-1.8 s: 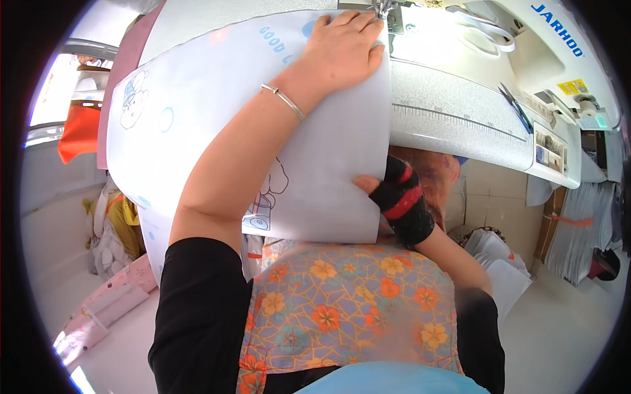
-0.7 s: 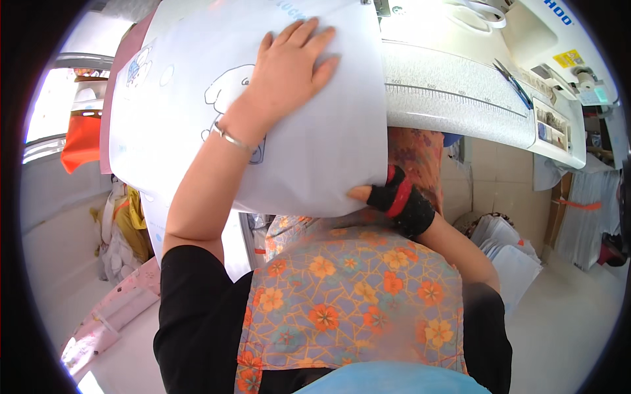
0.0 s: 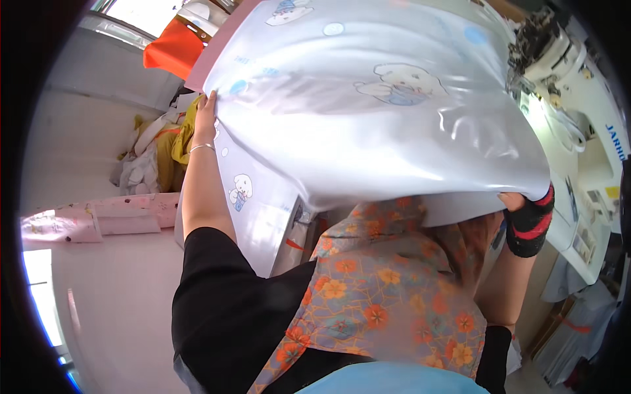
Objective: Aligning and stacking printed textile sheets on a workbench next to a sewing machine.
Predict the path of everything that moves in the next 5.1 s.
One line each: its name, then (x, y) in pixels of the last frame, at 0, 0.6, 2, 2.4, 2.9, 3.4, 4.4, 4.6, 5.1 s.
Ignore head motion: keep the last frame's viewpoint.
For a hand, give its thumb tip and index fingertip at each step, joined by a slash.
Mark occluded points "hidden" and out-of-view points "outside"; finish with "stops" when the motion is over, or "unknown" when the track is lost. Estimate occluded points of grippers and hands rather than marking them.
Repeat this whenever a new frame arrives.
white puppy-print textile sheet: (380, 108) (366, 93) (403, 117) (402, 101) (407, 85) (410, 104) (378, 111) (370, 109) (371, 128)
left hand: (212, 93)/(209, 95) (208, 88)/(208, 91) (494, 129)/(497, 116) (496, 129)/(497, 111) (493, 135)/(499, 111) (464, 184)/(480, 175) (333, 138)/(352, 139) (301, 131)/(311, 122) (208, 119)/(220, 102)
right hand: (487, 196)/(498, 171) (456, 230)/(465, 191) (430, 231)/(429, 214) (439, 212)/(435, 200) (453, 190)/(444, 183) (467, 185)/(458, 179) (523, 176)/(509, 156) (524, 179)/(510, 161) (517, 183)/(511, 164)

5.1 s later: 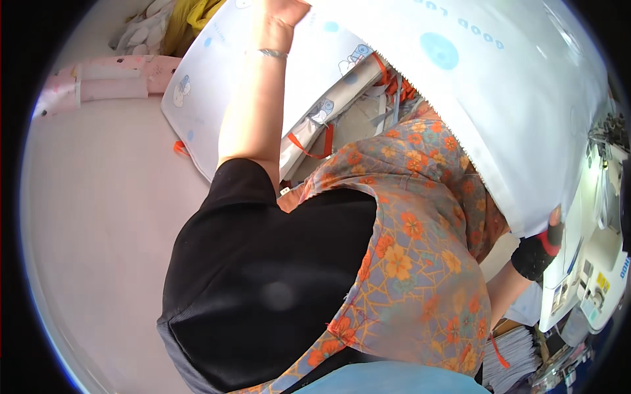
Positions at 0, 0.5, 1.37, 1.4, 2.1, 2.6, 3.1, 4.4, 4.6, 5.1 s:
white puppy-print textile sheet: (483, 69) (461, 54) (535, 66) (536, 67) (536, 76) (540, 62) (546, 43) (520, 15) (487, 39) (481, 84)
left hand: outside outside (559, 149)/(573, 142) (557, 152)/(571, 144) (509, 152)/(539, 162) (418, 1)/outside outside outside/(454, 0) (427, 130)/(427, 130) (567, 143)/(575, 135)
right hand: (556, 210)/(553, 188) (523, 186)/(526, 177) (537, 185)/(530, 173) (537, 184)/(529, 173) (529, 198)/(542, 183) (536, 190)/(550, 172) (554, 158)/(568, 149) (490, 162)/(496, 146) (475, 141)/(469, 124) (485, 186)/(483, 171)

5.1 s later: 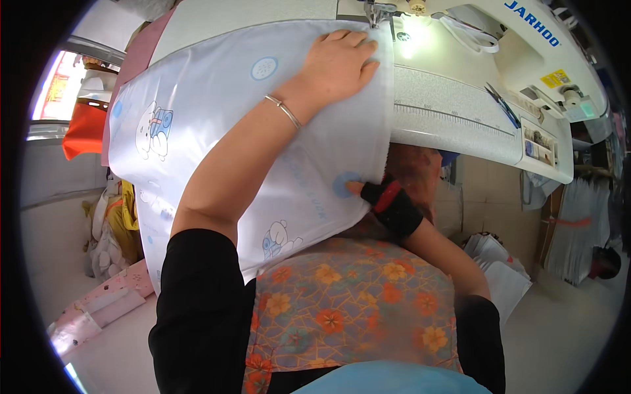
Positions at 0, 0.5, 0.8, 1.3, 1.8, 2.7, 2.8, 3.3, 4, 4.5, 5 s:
white puppy-print textile sheet: (258, 138) (254, 115) (250, 102) (253, 90) (251, 92) (249, 75) (250, 73) (255, 78) (259, 53) (249, 40) (227, 108)
left hand: (367, 61)/(368, 44) (375, 78)/(371, 48) (377, 78)/(371, 51) (377, 84)/(373, 57) (371, 76)/(371, 51) (378, 101)/(376, 65) (368, 135)/(367, 88) (334, 150)/(358, 113) (172, 113)/(185, 92) (179, 101)/(191, 83) (262, 219)/(271, 196)
right hand: (347, 185)/(344, 171) (346, 180)/(340, 165) (343, 193)/(339, 176) (350, 185)/(350, 155) (355, 181)/(355, 154) (364, 146)/(357, 143) (360, 156)/(355, 154) (401, 137)/(392, 114) (357, 126)/(363, 84) (356, 83)/(362, 45) (371, 71)/(369, 53)

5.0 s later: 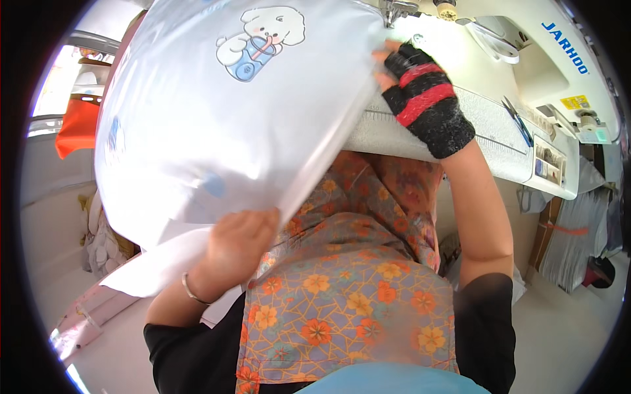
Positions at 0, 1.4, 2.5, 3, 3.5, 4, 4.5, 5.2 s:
white puppy-print textile sheet: (222, 113) (247, 129) (247, 95) (252, 105) (250, 99) (254, 105) (252, 75) (249, 35)
left hand: (262, 231)/(271, 208) (376, 60)/(375, 37) (389, 88)/(388, 63) (381, 93)/(379, 62) (369, 174)/(380, 131) (349, 167)/(372, 139) (181, 138)/(192, 105) (184, 58)/(202, 38)
right hand: (384, 74)/(382, 54) (361, 167)/(362, 149) (355, 178)/(348, 155) (361, 184)/(354, 174) (372, 161)/(380, 145) (394, 155)/(394, 141) (392, 148)/(382, 121) (366, 86)/(377, 46)

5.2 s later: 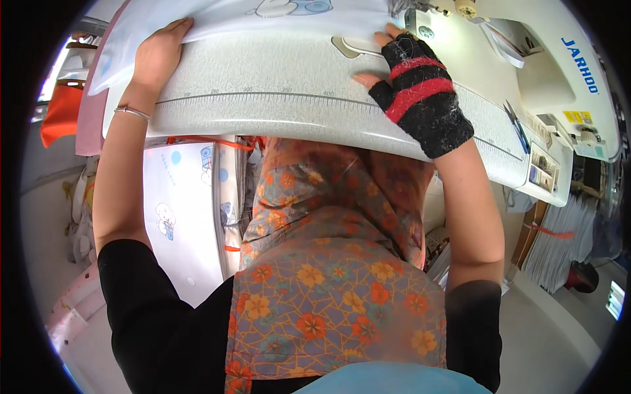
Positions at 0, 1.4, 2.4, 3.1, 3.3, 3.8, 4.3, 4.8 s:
white puppy-print textile sheet: (242, 15) (236, 134) (233, 92) (246, 67) (250, 57) (244, 49) (249, 35) (219, 4)
left hand: (171, 39)/(191, 17) (382, 84)/(384, 65) (388, 73)/(391, 43) (397, 107)/(396, 57) (392, 104)/(391, 55) (384, 95)/(390, 54) (370, 77)/(388, 53) (373, 37)/(385, 20)
right hand: (363, 76)/(380, 36) (331, 183)/(328, 167) (323, 187)/(320, 164) (338, 190)/(327, 160) (369, 184)/(366, 156) (378, 163)/(372, 154) (373, 122)/(373, 92) (374, 65)/(381, 35)

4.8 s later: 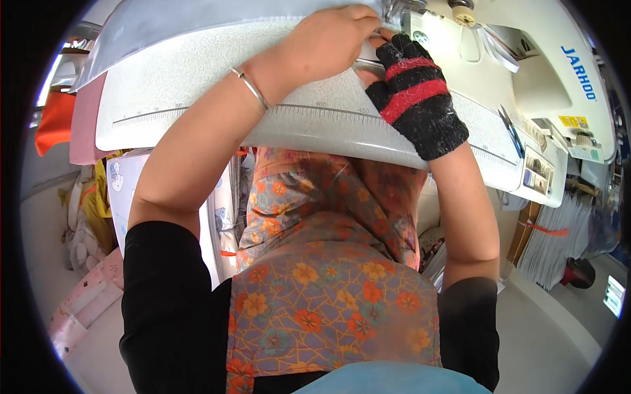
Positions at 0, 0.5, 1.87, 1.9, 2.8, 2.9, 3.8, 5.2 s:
white puppy-print textile sheet: (207, 12) (115, 44) hidden hidden hidden hidden hidden hidden
white puppy-print textile sheet: (123, 192) (123, 192) (165, 237) (165, 237) (125, 238) (124, 232) (201, 143) (216, 125)
left hand: (365, 43)/(377, 24) (340, 10)/outside (202, 182)/(201, 179) (202, 181)/(201, 179) (98, 214)/(100, 205) (71, 190)/(72, 178) outside outside
right hand: (366, 72)/(373, 40) (375, 70)/(376, 47) (411, 97)/(402, 77) (411, 97)/(401, 77) (384, 88)/(373, 72) (349, 105)/(335, 86) (300, 239)/(287, 216) (315, 104)/(314, 77)

